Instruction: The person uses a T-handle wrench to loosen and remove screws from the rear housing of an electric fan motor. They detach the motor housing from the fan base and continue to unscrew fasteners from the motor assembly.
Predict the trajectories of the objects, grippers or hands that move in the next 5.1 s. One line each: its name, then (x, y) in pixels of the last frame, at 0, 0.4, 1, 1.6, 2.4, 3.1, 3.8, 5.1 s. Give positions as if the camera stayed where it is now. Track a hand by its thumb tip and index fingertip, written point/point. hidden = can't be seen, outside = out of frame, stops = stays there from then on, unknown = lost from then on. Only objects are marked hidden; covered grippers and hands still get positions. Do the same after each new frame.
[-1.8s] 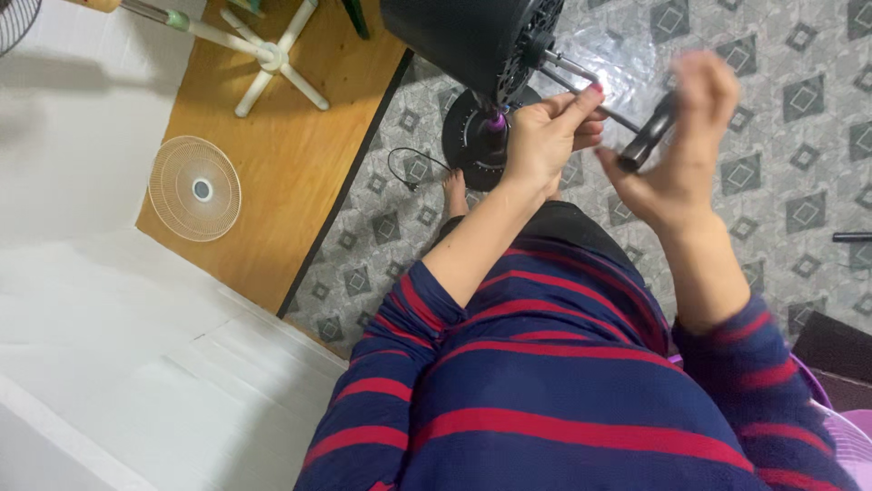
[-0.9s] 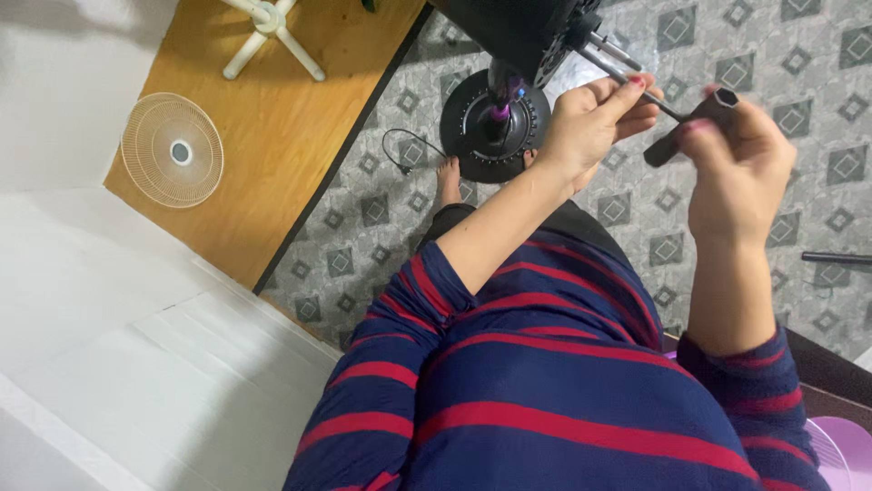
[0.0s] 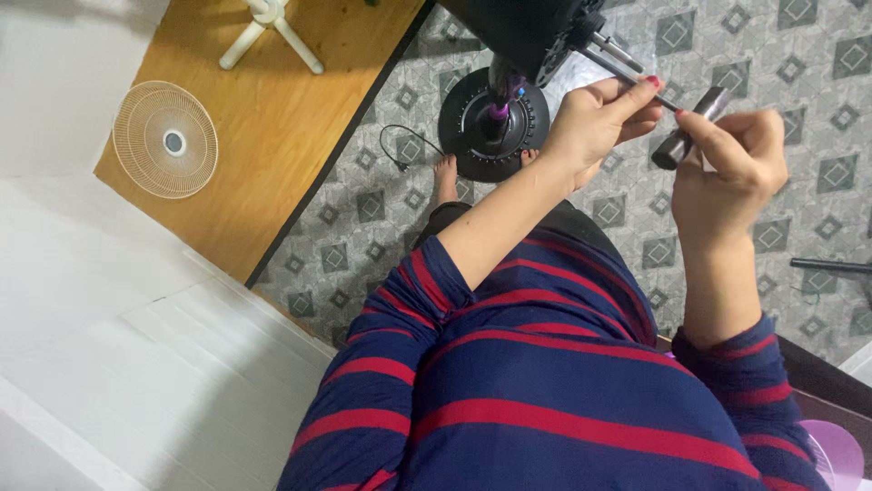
black T-handle wrench: (679, 119) (655, 132) (644, 148) (649, 153) (649, 148) (647, 144) (645, 140) (633, 119)
left hand: (649, 86)/(659, 94) (619, 103)/(636, 98) (604, 123)/(614, 121) (610, 129)/(619, 123) (606, 114)/(608, 109) (593, 112)/(601, 103) (593, 104)/(593, 112) (587, 69)/(590, 68)
right hand: (693, 149)/(686, 112) (659, 159)/(675, 127) (644, 164)/(663, 139) (653, 170)/(678, 143) (668, 170)/(673, 137) (670, 164)/(676, 128) (660, 174)/(665, 140) (646, 137)/(653, 112)

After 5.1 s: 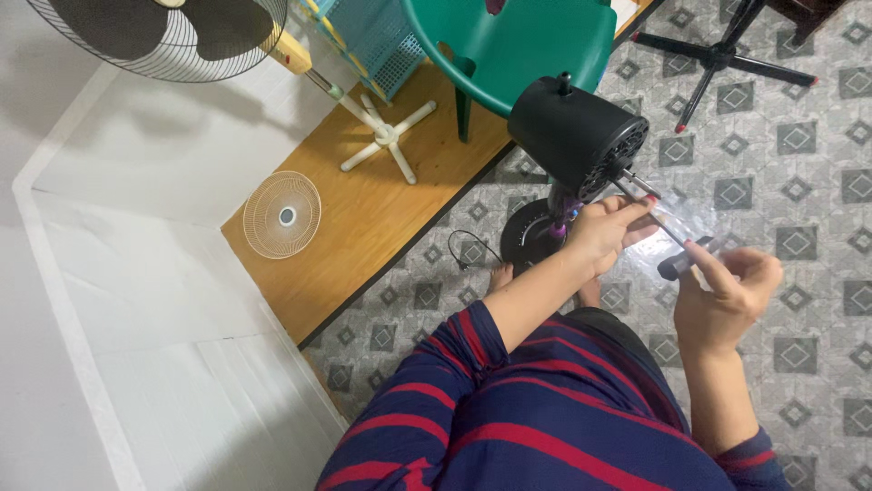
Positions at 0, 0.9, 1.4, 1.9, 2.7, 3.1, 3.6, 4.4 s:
black T-handle wrench: (679, 250) (690, 257) (690, 255) (682, 259) (686, 254) (691, 252) (693, 257) (700, 245)
left hand: (643, 206)/(646, 205) (641, 209)/(644, 202) (636, 197)/(644, 200) (627, 198)/(637, 200) (624, 195)/(633, 196) (629, 192)/(641, 192) (631, 190)/(646, 192) (625, 190)/(630, 192)
right hand: (687, 265)/(691, 244) (701, 272)/(723, 245) (698, 270)/(702, 246) (700, 268)/(705, 258) (690, 271)/(714, 255) (708, 264)/(701, 256) (713, 263)/(711, 248) (704, 262)/(700, 247)

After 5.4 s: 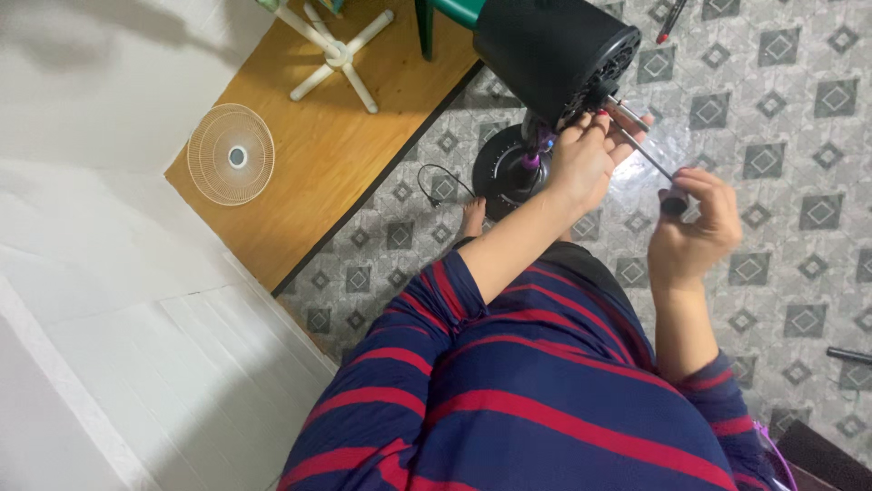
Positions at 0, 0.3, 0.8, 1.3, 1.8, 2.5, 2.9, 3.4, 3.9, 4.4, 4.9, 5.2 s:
black T-handle wrench: (669, 187) (629, 198) (555, 241) (550, 232) (547, 227) (530, 228) (531, 224) (522, 221) (518, 223) hidden hidden hidden
black stand fan with bare motor housing: (553, 55) (553, 55) (553, 55) (560, 60) (567, 60) (567, 61) (575, 53) (565, 55) (567, 60) (574, 60) (568, 57) (569, 47)
left hand: (605, 118)/(615, 118) (611, 124)/(627, 127) (558, 142)/(566, 144) (555, 128)/(563, 131) (557, 130)/(564, 130) (556, 134)/(563, 141) (554, 138)/(561, 138) (546, 130)/(553, 144) (544, 138)/(547, 152) (576, 134)/(533, 87) (593, 125)/(582, 48) (584, 111)/(577, 32)
right hand: (668, 189)/(677, 186) (618, 215)/(635, 191) (623, 121)/(617, 115) (602, 105)/(609, 99) (614, 103)/(615, 98) (611, 114)/(618, 114) (609, 118)/(613, 116) (599, 123)/(605, 113) (599, 124)/(612, 118) (609, 119)/(623, 101) (602, 120)/(638, 60) (600, 113)/(634, 53)

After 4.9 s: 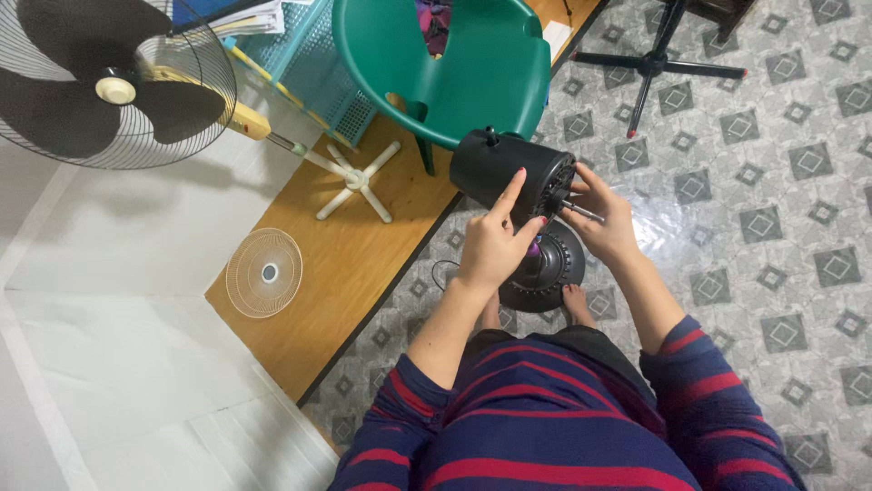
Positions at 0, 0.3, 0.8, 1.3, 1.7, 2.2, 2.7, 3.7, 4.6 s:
black T-handle wrench: hidden hidden hidden hidden (520, 291) (556, 310) (637, 290) (627, 273) (624, 266)
black stand fan with bare motor housing: (511, 175) (510, 167) (512, 156) (520, 173) (524, 170) (524, 170) (547, 186) (540, 184) (540, 184)
left hand: (542, 222)/(520, 168) (533, 212)/(514, 156) (531, 198)/(513, 142) (537, 223)/(523, 166) (469, 211)/(497, 211) (496, 231)/(514, 247) (557, 212)/(556, 160) (565, 198)/(577, 158) (533, 220)/(557, 168)
right hand: (559, 212)/(577, 163) (557, 206)/(573, 159) (546, 193)/(573, 151) (559, 217)/(583, 184) (548, 290)/(543, 266) (558, 316)/(553, 299) (621, 289)/(626, 287) (618, 274)/(621, 274) (622, 268)/(631, 268)

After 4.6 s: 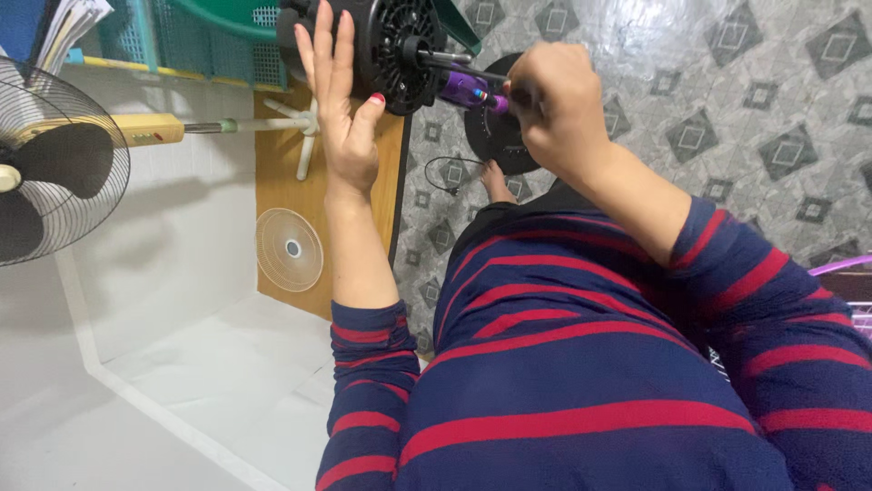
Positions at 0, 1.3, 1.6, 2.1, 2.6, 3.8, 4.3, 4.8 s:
black T-handle wrench: (511, 90) (514, 78) (516, 74) (525, 71) (532, 83) (536, 72) (527, 89) (536, 79)
black stand fan with bare motor housing: (375, 49) (349, 70) stops
left hand: (381, 107)/(352, 27) (464, 64)/(483, 58) (455, 67)/(475, 50) (467, 60)/(486, 50) (468, 65)/(485, 54) (462, 61)/(473, 62) (457, 68)/(466, 51) (458, 72)/(462, 42)
right hand: (514, 92)/(518, 89) (552, 87)/(545, 59) (530, 66)/(518, 88) (549, 91)/(520, 53) (548, 93)/(528, 71) (542, 102)/(537, 57) (537, 102)/(529, 71) (533, 89)/(532, 72)

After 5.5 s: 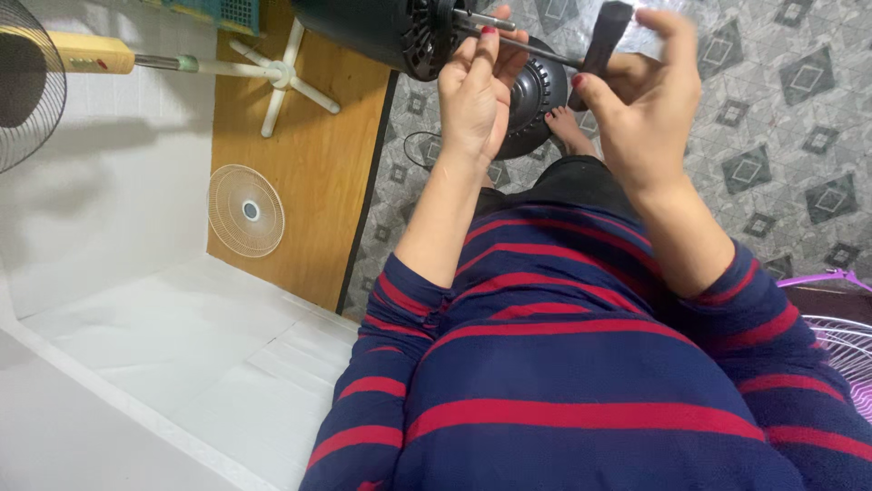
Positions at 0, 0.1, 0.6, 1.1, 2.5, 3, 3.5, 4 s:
black T-handle wrench: (586, 63) (581, 65) (571, 71) (574, 66) (581, 71) (568, 76) (576, 79) (567, 119)
left hand: (488, 35)/(504, 18) (488, 34)/(503, 8) (478, 30)/(485, 1) (476, 27)/(491, 7) (470, 28)/(490, 5) (463, 27)/(485, 3) (492, 29)/(507, 6) (511, 103)/(526, 92)
right hand: (579, 83)/(620, 24) (585, 85)/(588, 53) (572, 88)/(594, 36) (624, 69)/(612, 54) (582, 67)/(576, 61) (591, 85)/(571, 83) (582, 89)/(575, 94) (574, 107)/(566, 111)

